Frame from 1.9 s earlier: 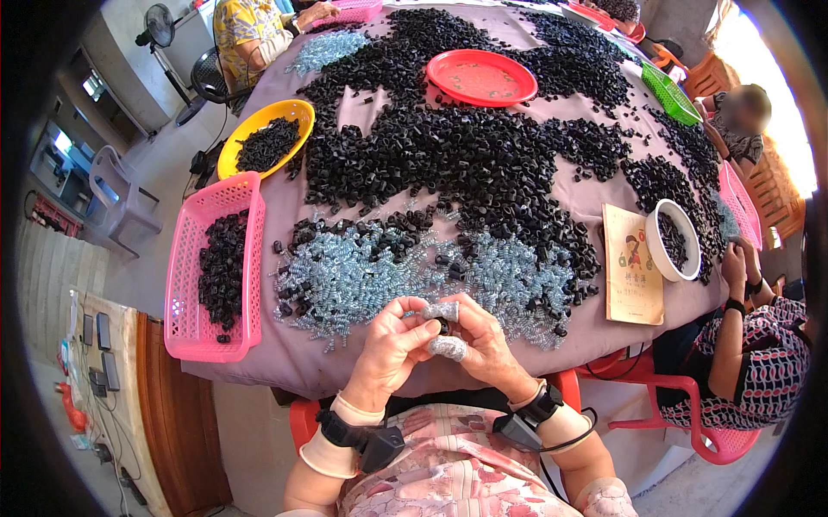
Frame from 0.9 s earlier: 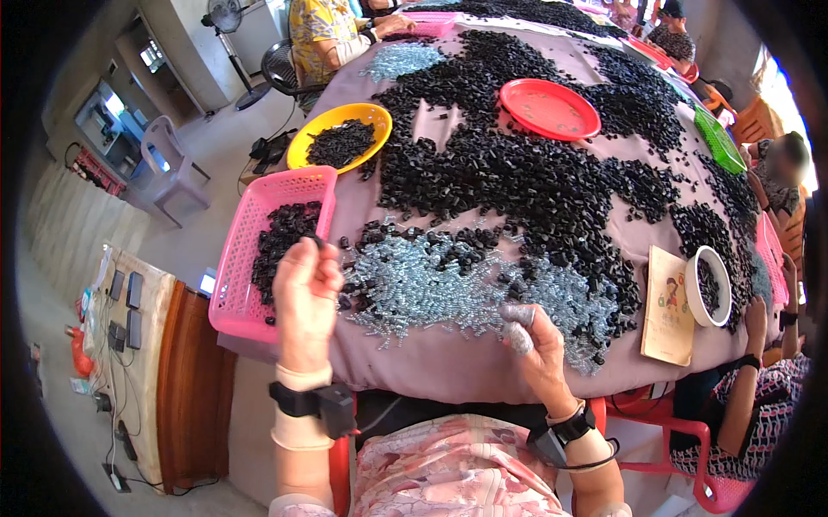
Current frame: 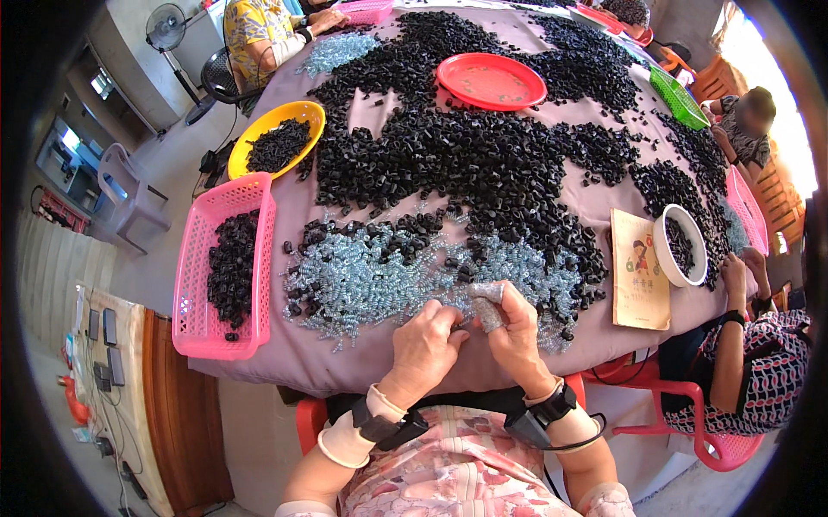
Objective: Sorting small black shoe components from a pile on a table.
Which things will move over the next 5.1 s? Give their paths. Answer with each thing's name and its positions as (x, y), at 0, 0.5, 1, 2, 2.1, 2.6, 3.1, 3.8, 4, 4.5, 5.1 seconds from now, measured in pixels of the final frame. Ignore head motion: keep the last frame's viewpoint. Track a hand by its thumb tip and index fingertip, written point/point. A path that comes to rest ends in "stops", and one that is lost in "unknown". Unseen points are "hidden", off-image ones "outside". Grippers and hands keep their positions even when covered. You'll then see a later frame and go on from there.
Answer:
small black plastic component: hidden hidden (452, 262) (451, 299) (454, 301) (456, 301) (456, 309) (435, 322) stops
small translucent blue piece: hidden (451, 304) (469, 298) (465, 301) (465, 302) hidden hidden hidden hidden hidden hidden
left hand: (463, 333)/(457, 323) (446, 315)/(444, 308) (449, 274)/(452, 261) (452, 305)/(458, 291) (454, 307)/(460, 293) (448, 295)/(451, 288) (444, 302)/(445, 303) (424, 315)/(425, 315) (424, 317)/(424, 317) (420, 317)/(421, 313) (425, 318)/(428, 315)
right hand: (480, 308)/(475, 293) (473, 317)/(469, 303) (474, 307)/(474, 292) (474, 313)/(474, 295) (474, 314)/(473, 296) (473, 317)/(473, 301) (469, 322)/(467, 305) (456, 332)/(450, 320) (444, 330)/(436, 314) (462, 249)/(456, 236) (465, 229)/(454, 220)

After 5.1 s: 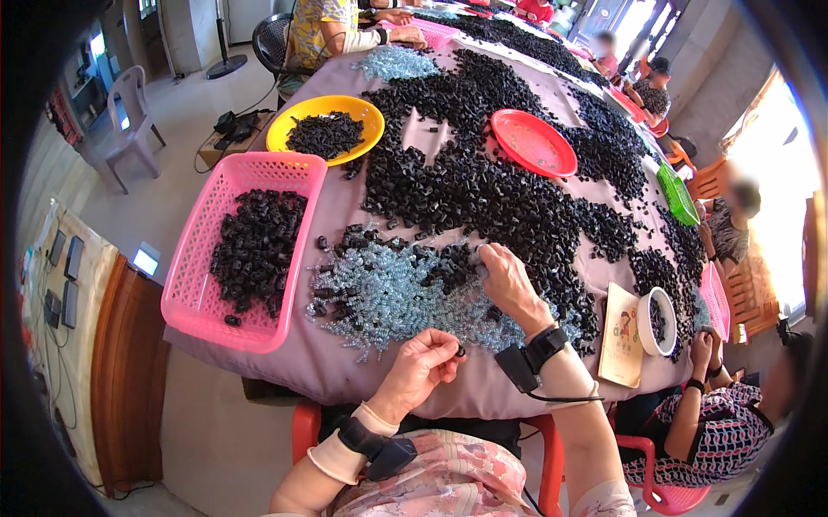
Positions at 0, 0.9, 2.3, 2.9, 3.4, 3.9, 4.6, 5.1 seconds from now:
small black plastic component: (461, 350) (458, 349) (464, 349) (472, 362) stops
small black plastic insert: hidden (493, 300) (468, 353) hidden hidden hidden hidden hidden
left hand: (450, 344)/(453, 342) (448, 344)/(456, 336) (457, 339)/(459, 334) (470, 363)/(464, 344) stops
right hand: (492, 272)/(487, 261) (495, 312)/(495, 295) (474, 359)/(476, 343) (466, 382)/(471, 356) (468, 382)/(470, 356) (464, 380)/(464, 355) stops

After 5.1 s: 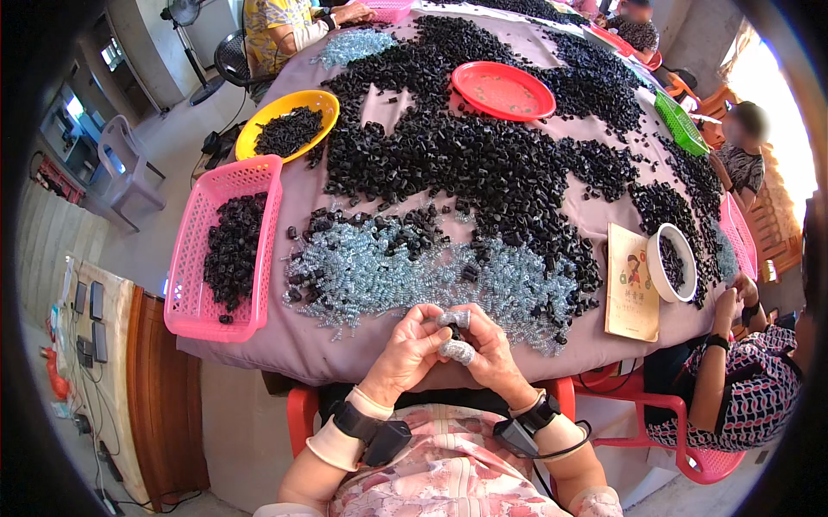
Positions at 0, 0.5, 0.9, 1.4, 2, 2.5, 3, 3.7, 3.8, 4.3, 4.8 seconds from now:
small translucent blue piece: hidden hidden hidden hidden hidden hidden hidden hidden hidden (460, 313) (477, 303)
left hand: (446, 329)/(440, 312) (444, 330)/(440, 313) (447, 329)/(442, 313) (446, 329)/(446, 314) (442, 328)/(438, 312) (447, 330)/(445, 314) (289, 258)/(286, 259) (413, 324)/(409, 318) (413, 322)/(410, 318) (453, 321)/(453, 314) (468, 278)/(464, 269)
right hand: (442, 345)/(445, 323) (443, 346)/(446, 323) (439, 354)/(445, 326) (439, 351)/(454, 327) (438, 347)/(449, 331) (440, 348)/(444, 328) (445, 341)/(443, 314) (455, 334)/(451, 321) (450, 337)/(448, 321) (461, 331)/(464, 317) (481, 314)/(486, 300)

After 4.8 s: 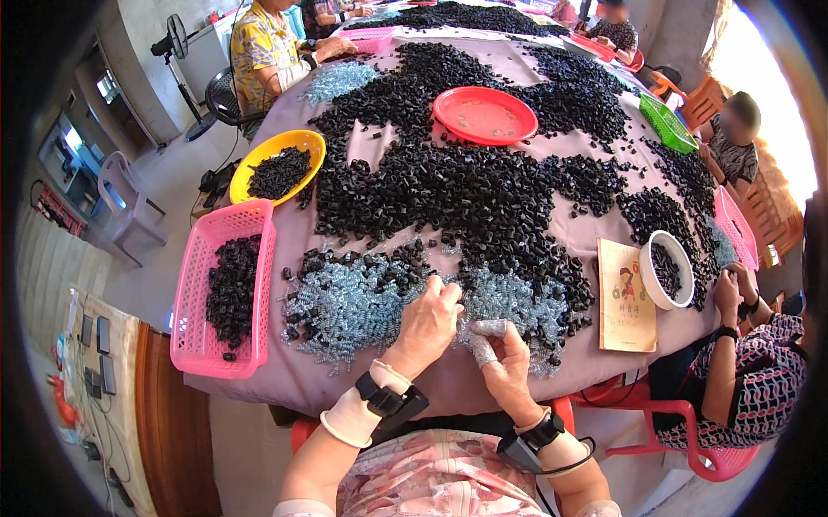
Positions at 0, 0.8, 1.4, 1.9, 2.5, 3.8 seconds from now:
small black plastic component: hidden (457, 300) (458, 336) (445, 339) (450, 345) (433, 343)
left hand: (459, 308)/(455, 300) (444, 309)/(451, 303) (452, 335)/(458, 326) (448, 345)/(447, 326) (451, 351)/(450, 332) (430, 351)/(432, 337)
right hand: (473, 343)/(477, 329) (472, 348)/(476, 332) (464, 350)/(468, 335) (466, 350)/(469, 332) (461, 351)/(463, 335) (452, 273)/(443, 259)

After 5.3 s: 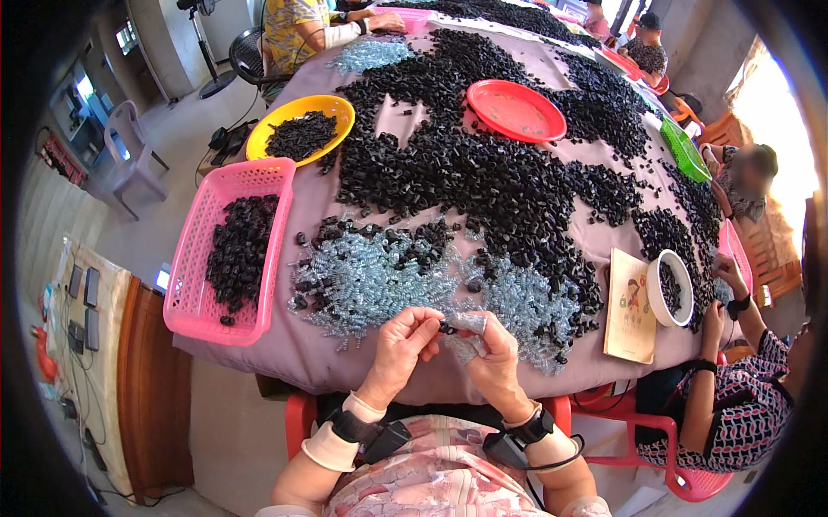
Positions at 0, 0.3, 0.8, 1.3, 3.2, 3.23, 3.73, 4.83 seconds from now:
small black plastic component: (445, 327) (442, 331) (446, 336) (447, 339) (448, 336) (448, 336) (445, 340) (449, 345)
right hand: (452, 343)/(458, 321) (445, 346)/(453, 324) (441, 349)/(455, 326) (435, 353)/(448, 327) (436, 353)/(448, 326) (435, 353)/(447, 326) (431, 356)/(443, 324) (434, 356)/(438, 329)

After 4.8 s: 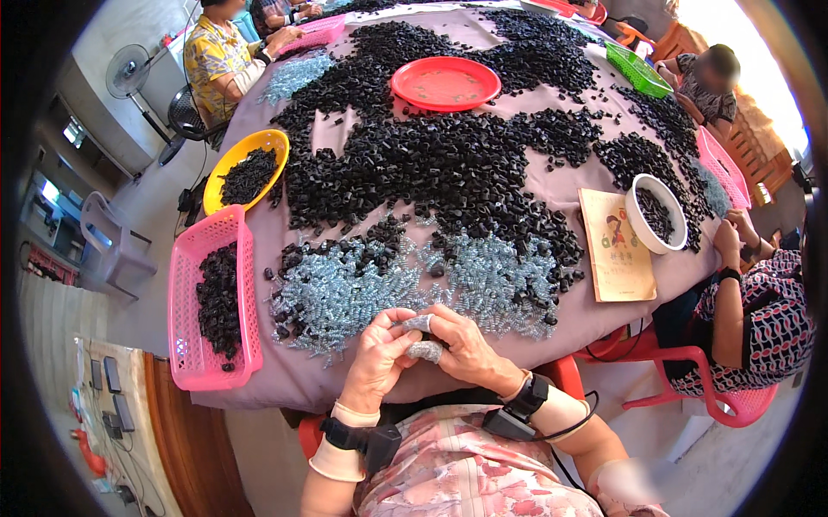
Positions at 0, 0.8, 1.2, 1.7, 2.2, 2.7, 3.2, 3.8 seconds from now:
small black plastic component: (427, 336) (428, 330) (249, 287) hidden hidden hidden hidden hidden
small black plastic component: hidden hidden hidden hidden hidden hidden (442, 273) (425, 301)
small translucent blue piece: hidden hidden hidden hidden (414, 323) (441, 295) (449, 285) (437, 300)
left hand: (413, 329)/(407, 313) (416, 323)/(417, 308) (237, 288)/(244, 280) (398, 334)/(385, 334) (418, 330)/(415, 327) (431, 286)/(432, 296) (437, 280)/(434, 270) (432, 309)/(423, 298)
right hand: (413, 351)/(411, 324) (416, 345)/(414, 313) (429, 331)/(425, 306) (441, 322)/(431, 308) (432, 335)/(423, 322) (452, 307)/(449, 293) (465, 306)/(459, 287) (452, 316)/(448, 298)

